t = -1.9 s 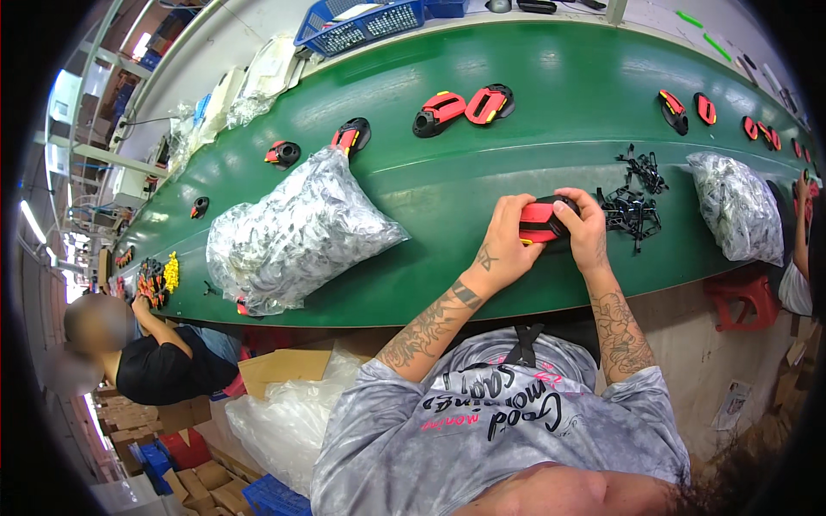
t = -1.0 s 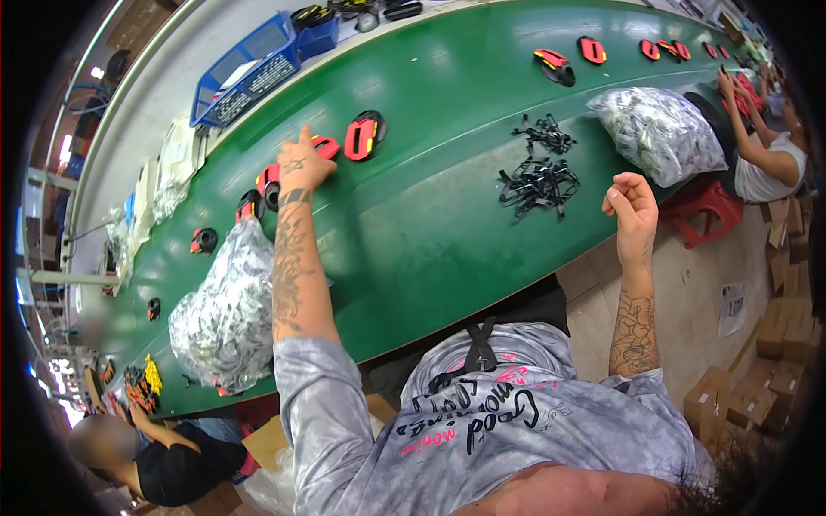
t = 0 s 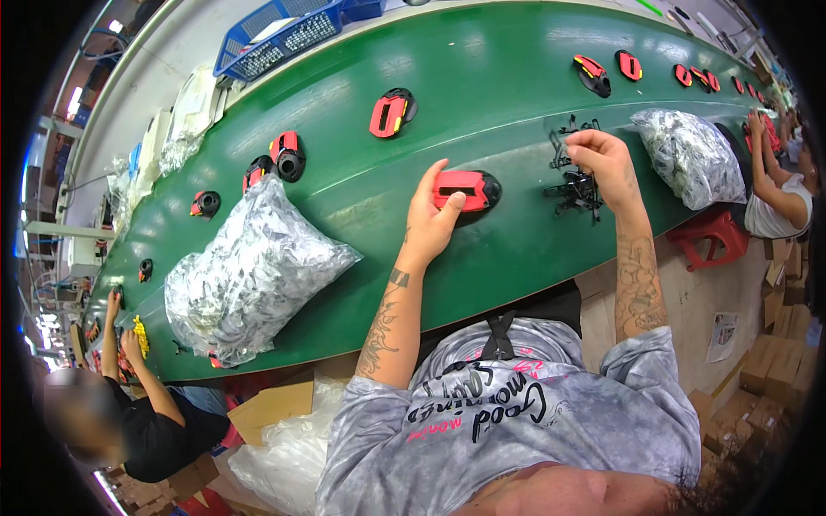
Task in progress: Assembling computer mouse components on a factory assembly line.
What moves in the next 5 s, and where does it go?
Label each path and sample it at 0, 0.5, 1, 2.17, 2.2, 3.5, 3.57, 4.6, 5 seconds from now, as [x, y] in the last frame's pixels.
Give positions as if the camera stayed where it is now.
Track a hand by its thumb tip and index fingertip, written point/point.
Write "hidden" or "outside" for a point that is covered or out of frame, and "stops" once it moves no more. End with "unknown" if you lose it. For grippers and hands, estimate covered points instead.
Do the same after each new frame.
red and black mouse shell: [466, 192] [487, 205] [491, 202] [486, 192] [483, 192] [357, 104] stops
red and black mouse shell: [391, 114] [391, 114] [391, 114] [391, 114] [391, 114] [458, 182] [461, 185] [470, 188] [473, 185]
small black plastic insert: [563, 150] [496, 203] [498, 202] [493, 193] [490, 192] hidden hidden hidden hidden
small black plastic insert: hidden hidden hidden hidden hidden hidden hidden [629, 118] [511, 166]
left hand: [461, 192]/[442, 161] [476, 209]/[475, 175] [481, 213]/[485, 177] [469, 197]/[470, 173] [469, 197]/[468, 172] [444, 194]/[413, 160] [449, 200]/[422, 165] [455, 202]/[451, 169] [458, 200]/[458, 168]
right hand: [568, 152]/[561, 144] [507, 191]/[500, 189] [513, 186]/[516, 170] [503, 199]/[507, 168] [499, 201]/[504, 171] [513, 174]/[514, 168] [525, 157]/[528, 148] [626, 120]/[622, 114] [505, 168]/[499, 143]

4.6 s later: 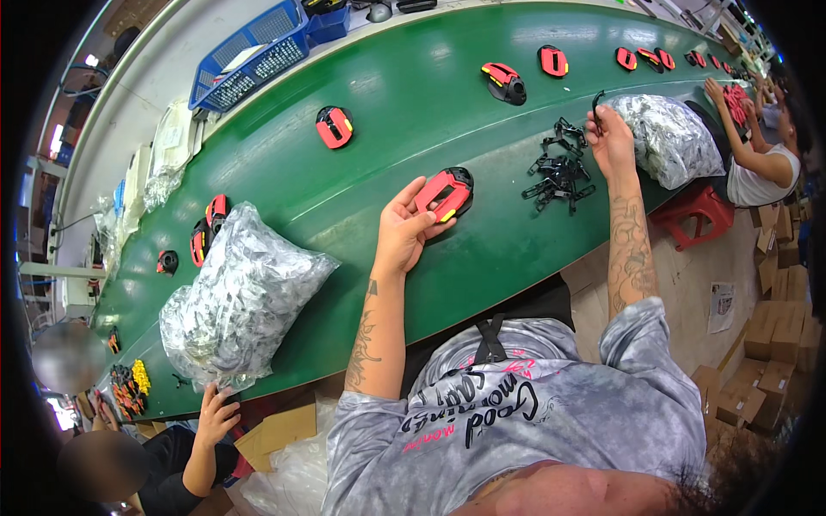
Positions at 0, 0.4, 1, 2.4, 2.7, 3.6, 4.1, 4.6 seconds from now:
red and black mouse shell: [444, 196] [432, 200] [412, 202] [423, 208] [430, 211] [257, 184] stops
small black plastic insert: [596, 107] [482, 169] [439, 198] hidden hidden hidden hidden hidden
left hand: [432, 212]/[425, 179] [434, 208]/[431, 177] [434, 204]/[432, 174] [427, 197]/[427, 174] [435, 200]/[434, 175] [218, 255]/[218, 250] [215, 262]/[209, 239] [213, 263]/[214, 241]
right hand: [593, 110]/[588, 104] [476, 172]/[468, 148] [452, 206]/[451, 196] [459, 199]/[456, 161] [460, 172]/[456, 162] [252, 276]/[237, 253] [239, 292]/[236, 274] [234, 273]/[241, 268]

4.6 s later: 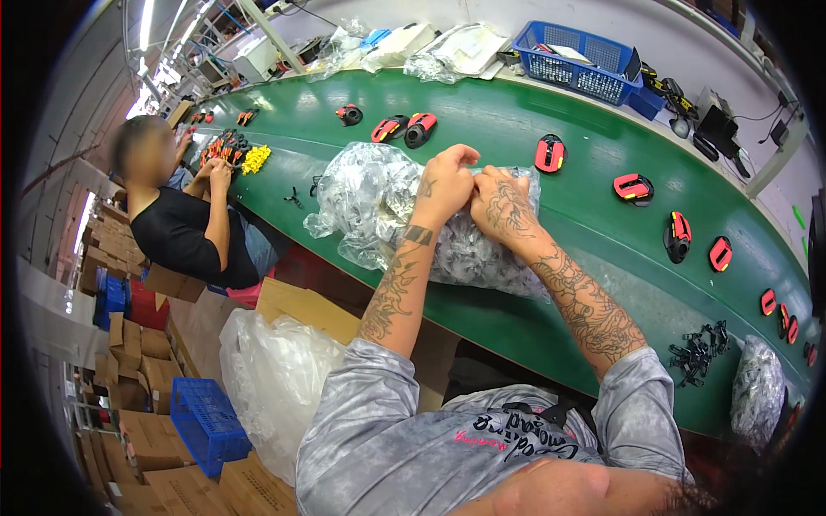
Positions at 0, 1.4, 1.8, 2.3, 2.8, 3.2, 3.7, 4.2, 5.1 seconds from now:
large clear plastic bag of parts: [432, 219] [434, 228] [432, 228] [437, 228] [442, 230] [452, 230] [452, 228] [462, 222] [466, 228]
small clear plastic packet: hidden hidden hidden hidden hidden [557, 306] [557, 306] [594, 216] hidden
left hand: [456, 167]/[471, 155] [497, 231]/[493, 225] [490, 273]/[477, 280] [463, 293]/[452, 302] [487, 285]/[489, 235] [491, 279]/[484, 219] [483, 278]/[474, 213] [540, 314]/[557, 290] [637, 308]/[642, 266]
right hand: [469, 192]/[472, 194] [495, 189]/[500, 177] [500, 158]/[496, 156] [511, 150]/[508, 150] [535, 232]/[531, 182] [567, 239]/[561, 218] [606, 259]/[601, 241] [579, 245]/[580, 229] [619, 293]/[630, 262]

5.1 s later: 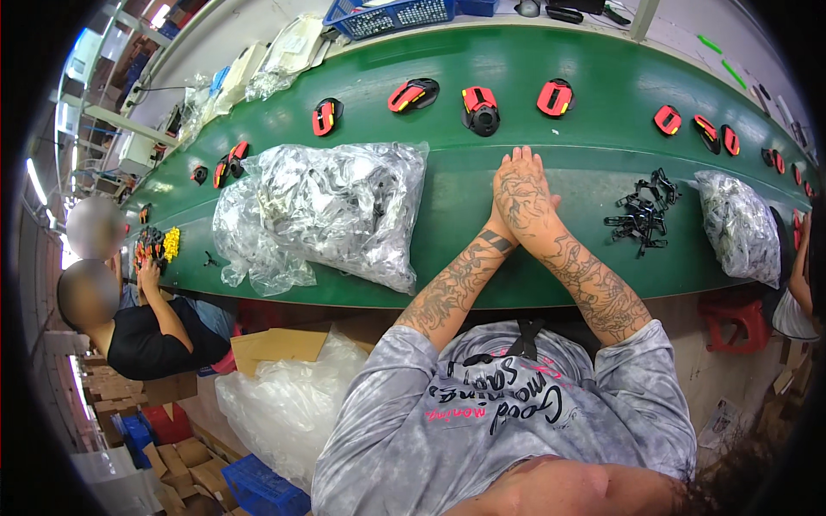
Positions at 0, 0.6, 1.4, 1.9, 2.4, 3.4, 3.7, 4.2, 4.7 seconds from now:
red and black mouse shell: [480, 110] [480, 110] [480, 110] [480, 110] [480, 110] [480, 110] [462, 115] [522, 102] [560, 209]
left hand: [556, 199]/[541, 156] [560, 201]/[543, 157] [558, 200]/[542, 156] [556, 198]/[541, 156] [557, 198]/[542, 156] [525, 189]/[529, 162] [440, 81]/[422, 73] [484, 123]/[462, 82] [521, 190]/[511, 182]
right hand: [536, 191]/[531, 157] [562, 200]/[543, 154] [565, 196]/[543, 152] [564, 197]/[541, 153] [559, 198]/[549, 158] [530, 186]/[526, 163] [659, 248]/[654, 241] [648, 198]/[653, 197] [643, 171]/[651, 173]

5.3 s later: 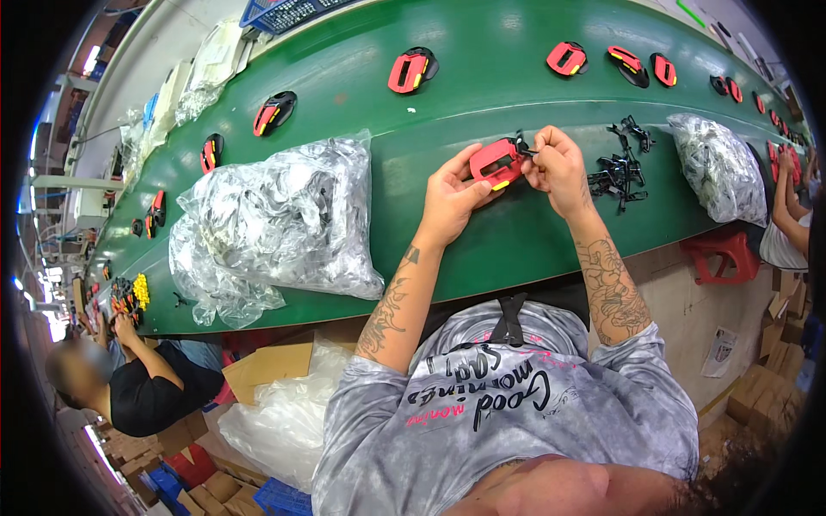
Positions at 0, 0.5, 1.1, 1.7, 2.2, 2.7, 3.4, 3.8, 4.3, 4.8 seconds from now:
red and black mouse shell: [498, 164] [493, 163] [494, 161] [497, 164] [495, 165] [496, 168] [407, 85] [375, 62] stops
red and black mouse shell: [412, 71] [412, 71] [412, 71] [412, 71] [412, 71] [412, 71] [412, 71] [360, 81] [516, 190] [513, 177]
small black plastic insert: [521, 147] [504, 163] [502, 160] hidden hidden hidden hidden hidden hidden hidden
small black plastic insert: hidden hidden hidden hidden hidden hidden hidden hidden [627, 126] [583, 149]
left hand: [488, 180]/[476, 145] [484, 182]/[481, 147] [482, 179]/[480, 144] [481, 172]/[478, 148] [480, 173]/[480, 149] [475, 169]/[478, 147] [421, 105]/[379, 95] [365, 92]/[330, 88] [505, 217]/[495, 163] [502, 189]/[496, 149]
right hand: [536, 148]/[536, 150] [519, 167]/[515, 160] [515, 161]/[514, 160] [493, 169]/[522, 140] [490, 175]/[512, 139] [517, 174]/[525, 139] [574, 174]/[582, 153] [643, 195]/[647, 192] [632, 133]/[636, 124] [597, 151]/[580, 135]

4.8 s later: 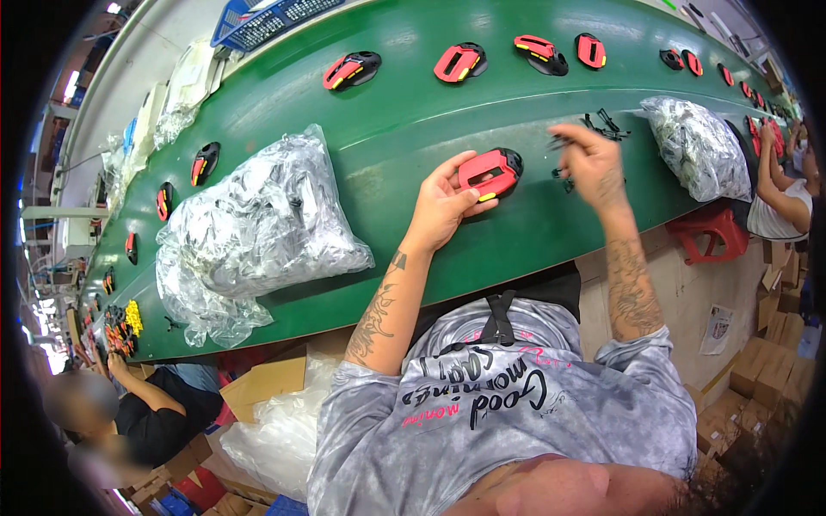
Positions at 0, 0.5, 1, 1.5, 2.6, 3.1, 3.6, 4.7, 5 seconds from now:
red and black mouse shell: [489, 175] [484, 174] [484, 172] [488, 171] [420, 149] [315, 121] stops
red and black mouse shell: [460, 62] [460, 62] [460, 62] [460, 62] [460, 62] [429, 78] [314, 158] [493, 180] [491, 182]
small black plastic insert: [559, 142] [493, 175] [503, 168] hidden hidden hidden hidden hidden hidden
small black plastic insert: hidden hidden hidden hidden hidden hidden hidden [590, 116] [486, 186]
left hand: [480, 189]/[471, 150] [481, 185]/[478, 152] [475, 179]/[471, 153] [475, 177]/[474, 155] [402, 158]/[386, 140] [421, 92]/[390, 79] [308, 180]/[271, 175] [474, 186]/[473, 154] [480, 190]/[485, 158]
right hand: [573, 143]/[555, 128] [502, 171]/[495, 157] [498, 171]/[511, 149] [482, 180]/[501, 139] [529, 193]/[541, 164] [611, 199]/[617, 191] [583, 174]/[586, 169] [589, 122]/[585, 114] [496, 188]/[489, 178]

